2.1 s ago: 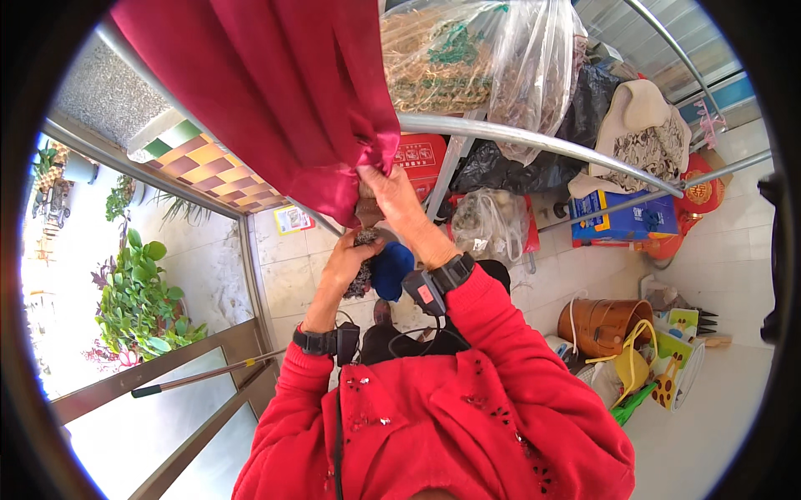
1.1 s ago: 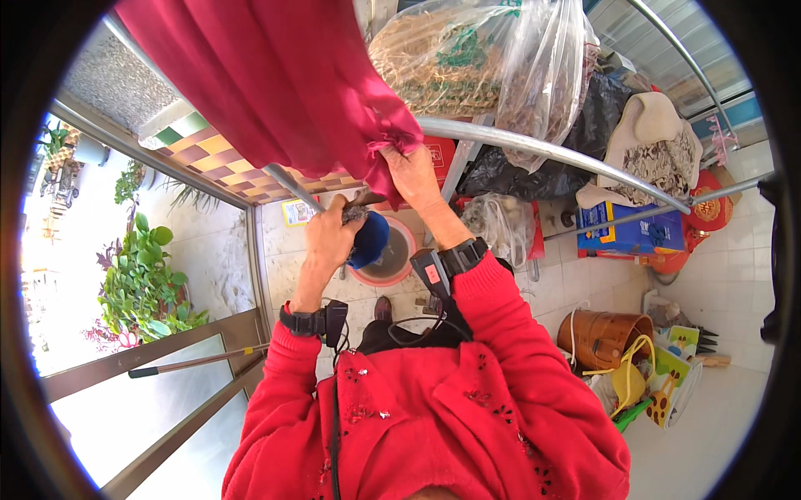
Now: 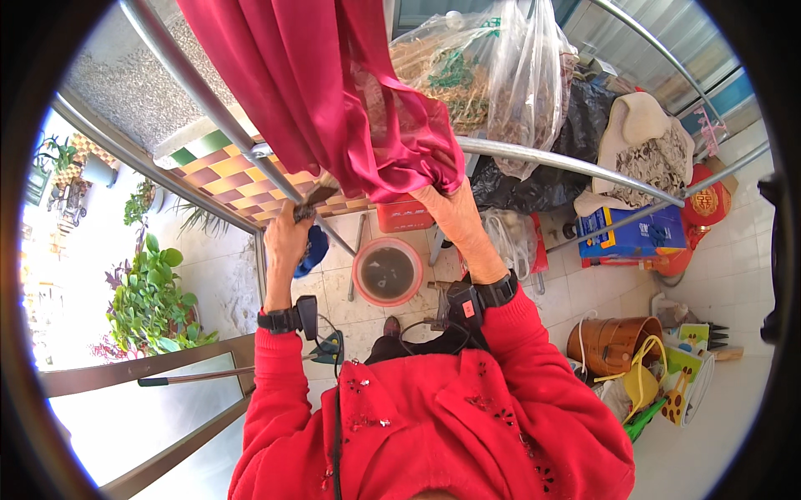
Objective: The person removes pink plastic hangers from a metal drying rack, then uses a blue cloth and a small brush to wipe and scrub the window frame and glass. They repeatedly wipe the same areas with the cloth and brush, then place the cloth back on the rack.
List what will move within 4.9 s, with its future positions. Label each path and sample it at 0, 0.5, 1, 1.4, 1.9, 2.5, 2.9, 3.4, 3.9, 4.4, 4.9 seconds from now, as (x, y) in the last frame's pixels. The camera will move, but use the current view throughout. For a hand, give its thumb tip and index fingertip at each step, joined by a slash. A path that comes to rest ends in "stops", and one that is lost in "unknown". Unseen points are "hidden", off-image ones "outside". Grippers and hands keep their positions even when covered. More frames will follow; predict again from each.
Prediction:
burgundy satin fabric: (325, 87) (281, 59) (279, 69) (299, 74) (163, 134) stops
blue cloth: (314, 247) (368, 244) (365, 248) (398, 268) (354, 311) (460, 278) (424, 105) (376, 144) (354, 148) (379, 132) (372, 128)
wooden-handled paintbrush: (320, 192) hidden hidden hidden (406, 276) (530, 214) (632, 135) (614, 165) (602, 156) (665, 30) outside
steel wool scrubber: (303, 212) (322, 228) (342, 244) (359, 258) (407, 252) (469, 244) (383, 88) (353, 124) (328, 131) (357, 135) (354, 129)
left hand: (313, 213)/(299, 206) (351, 205)/(343, 180) (379, 206)/(375, 186) (388, 229)/(386, 227) (389, 287)/(381, 278) (493, 252)/(493, 230) (394, 91)/(396, 67) (350, 129)/(360, 107) (333, 128)/(329, 111) (345, 142)/(354, 108) (343, 140)/(350, 106)
right hand: (403, 180)/(406, 160) (383, 178)/(394, 151) (407, 197)/(406, 159) (444, 219)/(449, 180) (480, 268)/(478, 259) (521, 230)/(506, 218) (622, 157)/(624, 164) (607, 176)/(611, 183) (599, 171)/(609, 169) (655, 42)/(653, 36) (598, 5)/(604, 2)

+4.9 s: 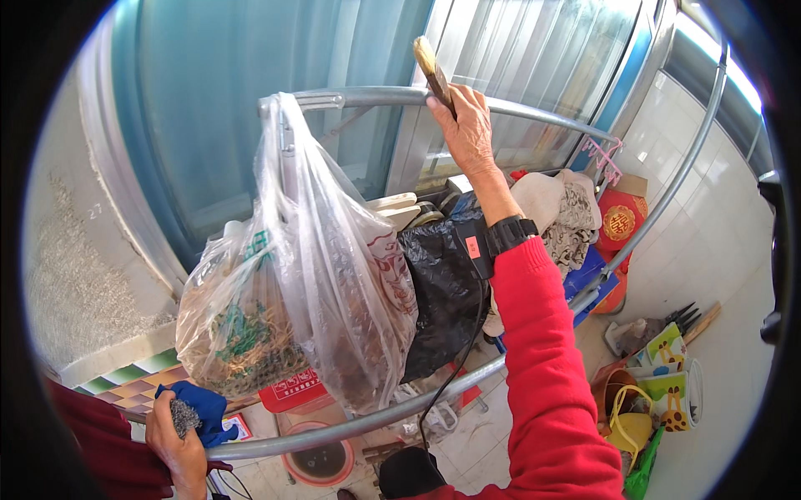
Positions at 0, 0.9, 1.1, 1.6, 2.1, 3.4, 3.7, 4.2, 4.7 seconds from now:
blue cloth: (200, 410) (213, 424) (213, 421) (218, 423) (218, 420) hidden hidden hidden hidden
wooden-handled paintbrush: (434, 75) (425, 116) (433, 119) (439, 106) (440, 110) (412, 120) (416, 119) hidden hidden
steel wool scrubber: (184, 417) (195, 430) (201, 427) (208, 426) (212, 425) hidden hidden hidden hidden
left hand: (181, 428)/(168, 397) (193, 439)/(184, 412) (200, 439)/(190, 413) (205, 436)/(197, 407) (208, 438)/(198, 407) unknown
right hand: (429, 103)/(439, 92) (428, 125)/(434, 95) (437, 126)/(433, 98) (439, 125)/(441, 101) (442, 126)/(441, 98) (430, 140)/(431, 105) (432, 142)/(431, 109) unknown

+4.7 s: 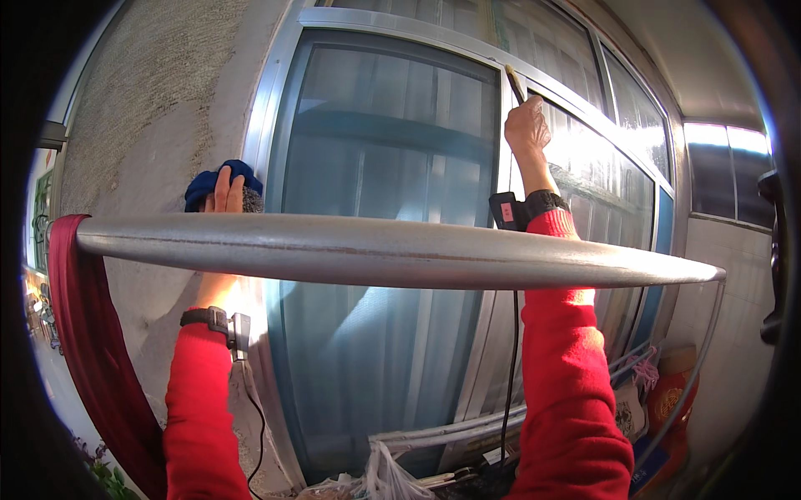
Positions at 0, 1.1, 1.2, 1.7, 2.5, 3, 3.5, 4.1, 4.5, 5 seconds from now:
wooden-handled paintbrush: (516, 85) (397, 48) (424, 54) (315, 42) (371, 66) (465, 99) (444, 93) (412, 58) (390, 58) (425, 142)
left hand: (242, 217)/(236, 174) (256, 211)/(238, 176) stops
right hand: (517, 110)/(530, 106) (405, 86)/(410, 64) (419, 89)/(428, 67) (318, 80)/(321, 57) (376, 104)/(381, 81) (457, 133)/(465, 114) (442, 139)/(451, 107) (399, 94)/(410, 78) (404, 98)/(404, 77) (456, 177)/(452, 156)

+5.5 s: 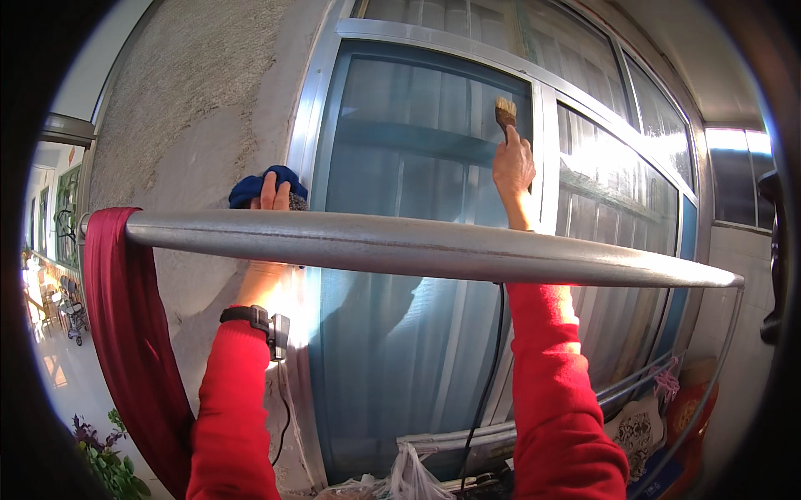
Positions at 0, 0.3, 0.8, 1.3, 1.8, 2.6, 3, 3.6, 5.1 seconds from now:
blue cloth: (263, 185) (265, 185) (265, 184) (262, 181) (293, 255) (260, 195) (261, 201) (264, 213) (262, 183)
wooden-handled paintbrush: (506, 116) (418, 80) (385, 88) (485, 121) (480, 151) (440, 256) (472, 231) (369, 431) (417, 163)
left hand: (298, 216)/(282, 181) (292, 208)/(285, 183) (295, 212)/(283, 183) (290, 207)/(275, 180) (282, 211)/(273, 197) (284, 209)/(285, 179) (283, 209)/(284, 179) (285, 213)/(280, 186) (295, 208)/(276, 178)
right hand: (487, 140)/(491, 120) (417, 114)/(416, 96) (425, 116)/(412, 97) (499, 150)/(498, 133) (520, 212)/(524, 203) (444, 296)/(463, 288) (468, 267)/(484, 261) (396, 412)/(366, 416) (460, 198)/(460, 172)

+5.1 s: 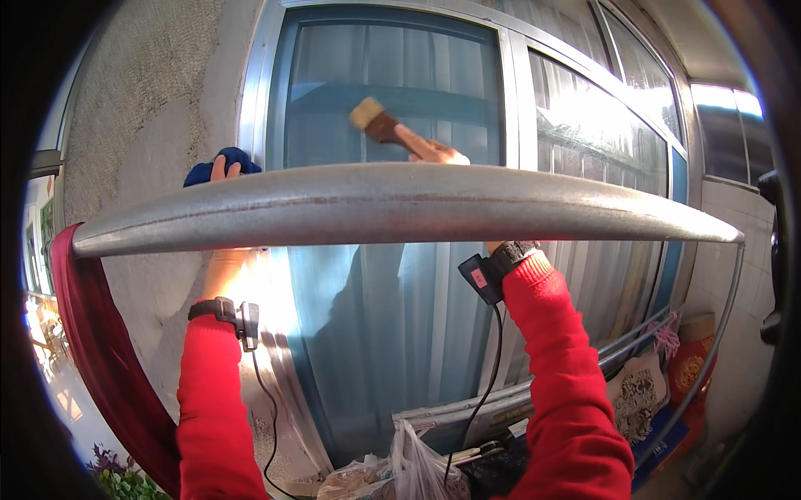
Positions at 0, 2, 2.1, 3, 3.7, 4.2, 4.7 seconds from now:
blue cloth: (219, 169) (216, 183) (217, 183) (226, 224) (408, 432) (424, 461) (442, 456)
wooden-handled paintbrush: (379, 124) (483, 360) (491, 350) (463, 265) (393, 369) (404, 403) (402, 405)
steel wool scrubber: hidden (247, 177) (245, 176) (233, 197) (372, 398) (400, 441) (399, 449)
left hand: (255, 189)/(233, 161) (239, 187)/(234, 155) (239, 186)/(234, 155) (215, 205)/(228, 178) (406, 394)/(390, 376) (424, 423)/(421, 419) (409, 413)/(416, 411)
right hand: (429, 155)/(426, 128) (501, 383)/(512, 373) (505, 377)/(518, 369) (460, 297)/(475, 294) (417, 398)/(424, 389) (424, 447)/(426, 419) (444, 458)/(432, 445)

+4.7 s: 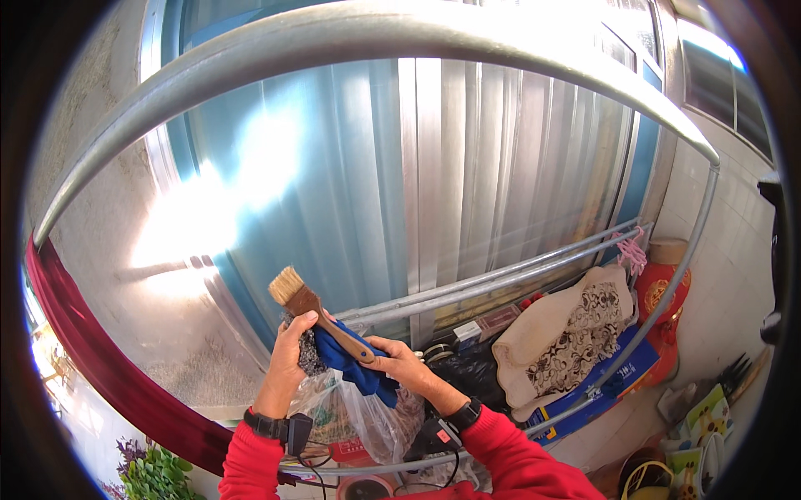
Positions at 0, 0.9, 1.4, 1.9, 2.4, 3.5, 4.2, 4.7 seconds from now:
blue cloth: (357, 360) (411, 357) (448, 215) (435, 181) (435, 182) (432, 180) (302, 218) (313, 194)
wooden-handled paintbrush: (307, 306) (210, 255) (166, 224) (163, 226) (160, 226) (207, 222) (259, 206) (276, 209)
steel wool scrubber: (309, 352) (226, 296) (190, 262) (183, 265) (183, 265) (207, 271) (263, 263) (285, 273)
left hand: (313, 314)/(323, 312) (216, 259)/(224, 257) (178, 235)/(180, 237) (171, 238)/(176, 243) (170, 239)/(174, 238) (212, 235)/(219, 228) (269, 222)/(278, 223) (286, 219)/(301, 229)
right hand: (362, 362)/(353, 348) (417, 342)/(404, 341) (445, 227)/(453, 215) (424, 191)/(439, 179) (424, 191)/(439, 178) (425, 190)/(448, 168) (316, 236)/(312, 188) (321, 248)/(304, 199)

